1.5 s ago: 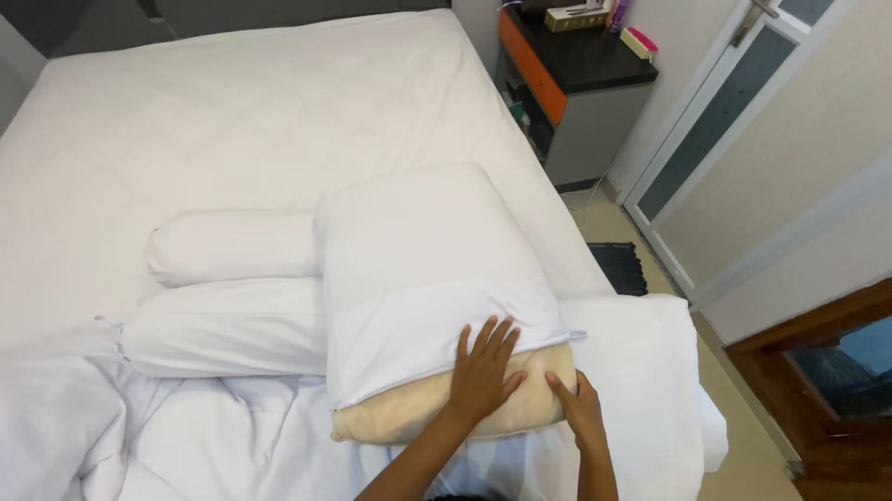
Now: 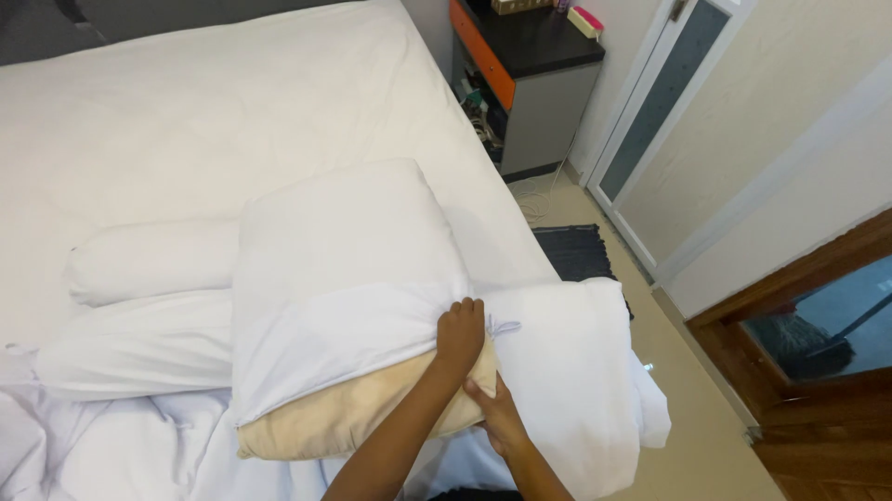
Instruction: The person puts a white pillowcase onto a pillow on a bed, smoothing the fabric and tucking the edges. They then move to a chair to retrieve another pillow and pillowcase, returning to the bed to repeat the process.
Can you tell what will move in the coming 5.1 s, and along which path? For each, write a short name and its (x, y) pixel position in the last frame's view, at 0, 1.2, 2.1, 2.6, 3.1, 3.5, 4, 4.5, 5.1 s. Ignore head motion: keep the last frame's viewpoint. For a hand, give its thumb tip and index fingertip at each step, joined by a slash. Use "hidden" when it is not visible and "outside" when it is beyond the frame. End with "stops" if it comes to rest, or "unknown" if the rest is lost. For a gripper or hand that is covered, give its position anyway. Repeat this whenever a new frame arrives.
white pillowcase: (348, 278) (357, 275) (356, 274) (348, 270) (339, 257) (353, 268) (352, 282) (354, 286) (344, 292)
beige pillow: (362, 411) (373, 412) (383, 394) (368, 392) (342, 381) (362, 392) (387, 398) (406, 396) (411, 391)
left hand: (473, 318)/(474, 312) (491, 317)/(471, 322) (481, 405)/(492, 383) (478, 354)/(492, 326) (436, 320)/(436, 296) (444, 368)/(440, 357) (437, 393)/(386, 336) (263, 411)/(266, 398) (282, 425)/(266, 412)
right hand: (468, 381)/(474, 368) (470, 365)/(477, 347) (504, 320)/(502, 320) (487, 309)/(489, 314) (465, 311)/(466, 327) (496, 319)/(499, 325) (466, 343)/(455, 335) (340, 491)/(351, 458) (317, 426)/(320, 470)

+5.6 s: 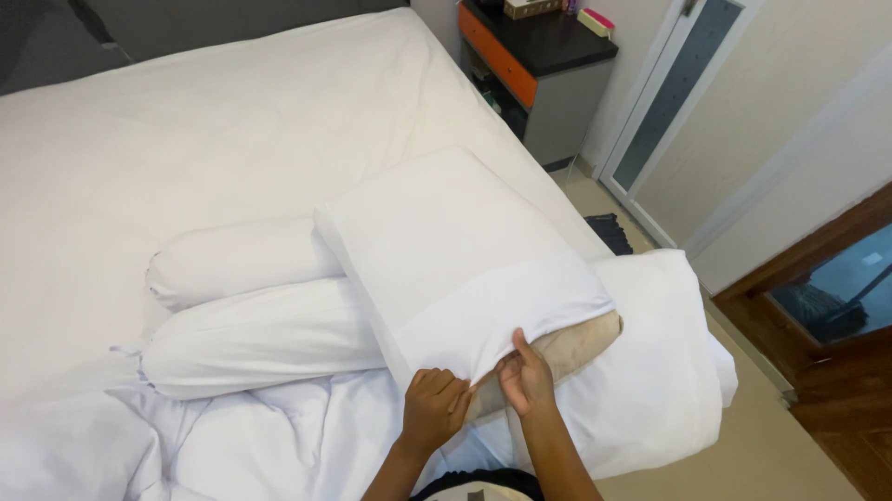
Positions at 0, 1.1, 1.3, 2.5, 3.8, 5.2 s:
white pillowcase: (460, 264) (464, 256) (463, 251) (473, 274) (472, 254) (495, 243)
beige pillow: (557, 355) (556, 361) (559, 357) (538, 403) (537, 372) (452, 359)
left hand: (471, 388)/(469, 389) (458, 368)/(461, 337) (470, 364)/(474, 336) (554, 290)/(537, 291) (586, 293)/(577, 290) (518, 294)/(520, 286)
right hand: (522, 334)/(507, 340) (517, 364)/(506, 351) (523, 367)/(511, 344) (628, 332)/(619, 338) (620, 348)/(608, 325) (569, 304)/(577, 321)

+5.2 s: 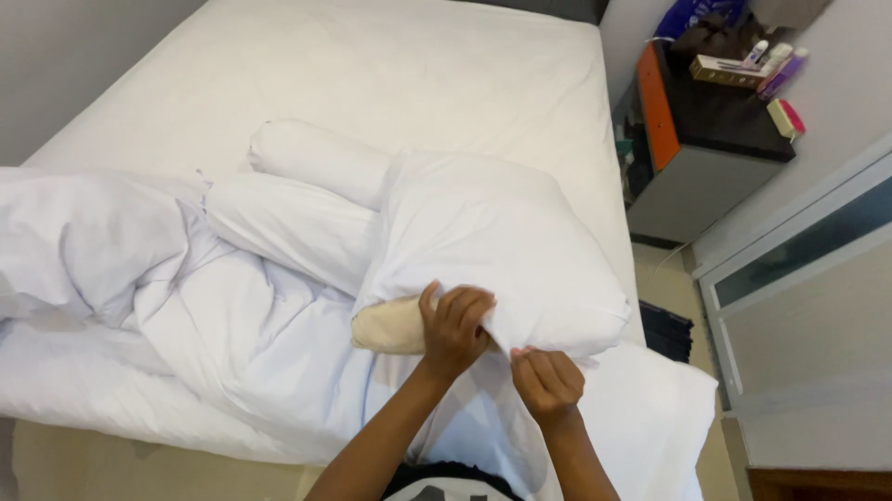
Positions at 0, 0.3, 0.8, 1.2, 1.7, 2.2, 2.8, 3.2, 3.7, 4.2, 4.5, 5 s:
white pillowcase: (488, 250) (487, 242) (483, 234) (525, 225) (517, 207) (520, 201) (505, 210) (510, 217) (508, 214) (495, 190) stops
beige pillow: (393, 327) (388, 306) (426, 309) (529, 287) (551, 267) (488, 255) (476, 274) (450, 255) (486, 277) (460, 234) (459, 242) (449, 245)
left hand: (489, 310)/(490, 301) (483, 277)/(497, 277) (350, 259)/(349, 249) (498, 226)/(489, 225) (485, 255)/(477, 272) (432, 184)/(440, 185) (453, 245)/(455, 234) (437, 162)/(430, 178) (470, 246)/(487, 242) (437, 179)/(445, 166) (439, 171)/(404, 163) (413, 169)/(411, 178)
right hand: (523, 340)/(521, 359) (481, 340)/(514, 310) (535, 267)/(531, 278) (453, 315)/(476, 288) (511, 228)/(557, 234) (473, 243)/(502, 210) (529, 229)/(509, 250) (485, 246)/(476, 261) (547, 245)/(551, 265) (575, 247)/(593, 274) (524, 303)/(576, 276) (476, 178)/(495, 188)

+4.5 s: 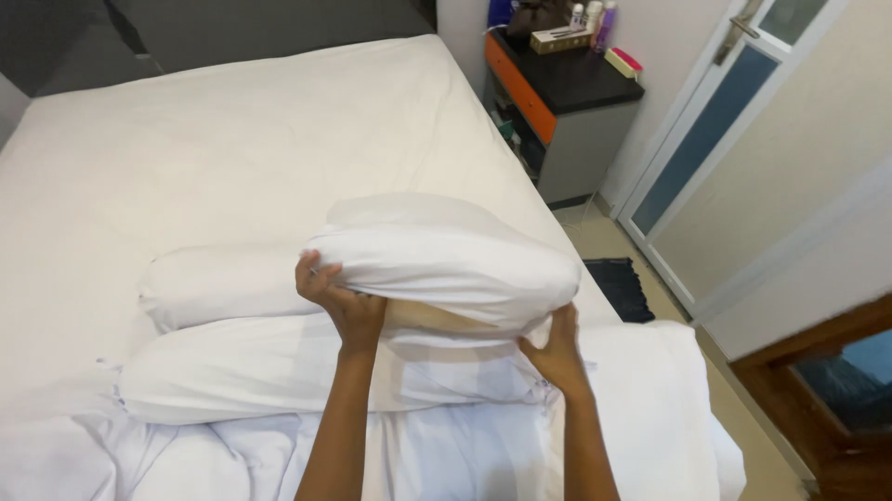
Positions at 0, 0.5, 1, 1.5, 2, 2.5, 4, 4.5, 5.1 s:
white pillowcase: (446, 262) (446, 263) (439, 290) (450, 306) (458, 312) (435, 301) (441, 262) (446, 288) (442, 300)
beige pillow: (432, 317) (427, 331) (401, 376) (393, 389) (395, 407) hidden (431, 322) (435, 365) (397, 393)
left hand: (382, 259)/(343, 269) (355, 270)/(357, 280) (351, 324)/(323, 310) (356, 382)/(362, 367) (392, 392)/(365, 355) (397, 361)/(379, 377) (409, 280)/(421, 265) (415, 330)/(403, 333) (351, 380)/(337, 368)
right hand: (519, 342)/(553, 293) (424, 253)/(446, 253) (418, 284)/(425, 281) (392, 344)/(397, 328) (582, 383)/(602, 329) (550, 350)/(565, 352) (584, 280)/(599, 281) (427, 316)/(441, 278) (327, 351)/(335, 347)

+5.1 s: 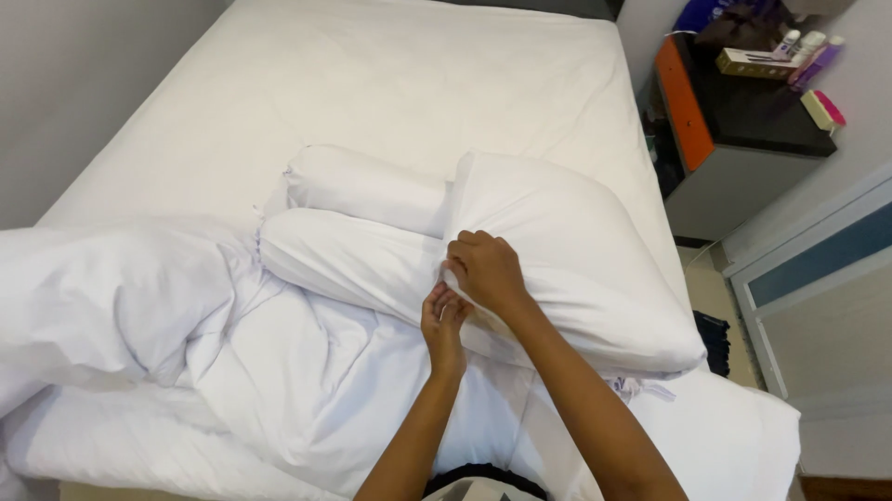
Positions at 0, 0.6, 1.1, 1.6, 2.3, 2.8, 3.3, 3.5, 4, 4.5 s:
white pillowcase: (564, 264) (574, 276) (566, 275) (565, 268) (553, 275) (520, 304) (532, 318) (556, 311) (558, 354) (558, 364)
beige pillow: (491, 327) (504, 341) (504, 341) hidden hidden hidden hidden hidden hidden hidden
left hand: (457, 299)/(446, 285) (463, 289)/(452, 293) (458, 288)/(451, 289) (478, 294)/(447, 273) (478, 365)/(479, 378) (440, 438)/(413, 413) (423, 347)/(389, 343) (469, 343)/(449, 322) (442, 426)/(443, 434) (423, 343)/(404, 305)
right hand: (449, 265)/(457, 264) (458, 244)/(461, 250) (469, 261)/(470, 255) (487, 315)/(485, 306) (632, 343)/(587, 342) (715, 426)/(712, 432) (604, 389)/(629, 390) (649, 332)/(675, 328) (564, 364)/(580, 325) (441, 361)/(449, 363)

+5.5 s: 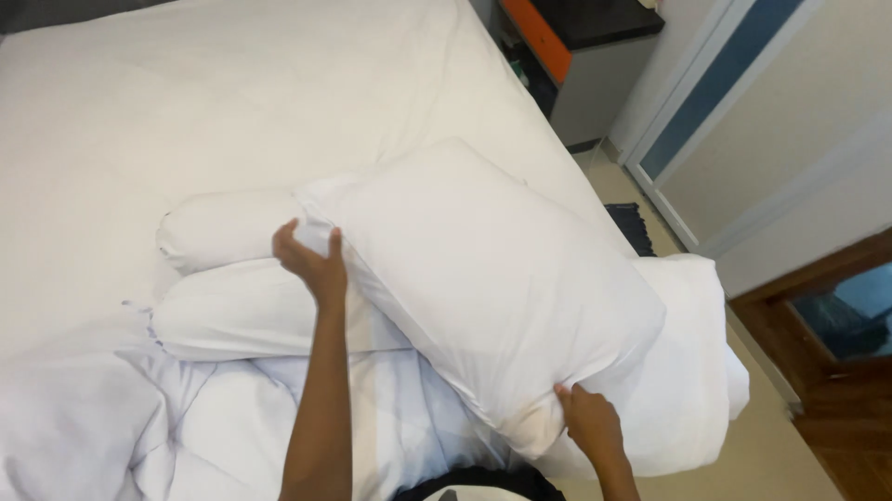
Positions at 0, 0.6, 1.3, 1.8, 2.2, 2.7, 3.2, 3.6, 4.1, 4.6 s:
white pillowcase: (488, 285) (486, 284) (440, 264) (426, 261) (443, 271) (464, 263) (448, 247) (463, 247) (473, 257) (480, 258)
left hand: (340, 228)/(298, 221) (338, 267)/(339, 285) (302, 291)/(316, 309) (326, 343)/(331, 359) (325, 321)/(335, 331) (357, 310)/(356, 323) (304, 264)/(319, 274) (358, 290)/(355, 276) (371, 322)/(369, 313) (408, 314)/(405, 332)
right hand: (563, 397)/(567, 398) (397, 319)/(419, 314) (251, 266)/(287, 247) (274, 285)/(291, 282) (354, 327)/(376, 308) (349, 254)/(363, 253) (385, 306)/(397, 304) (383, 282)/(406, 292) (397, 250)/(419, 271) (392, 275)/(377, 240)

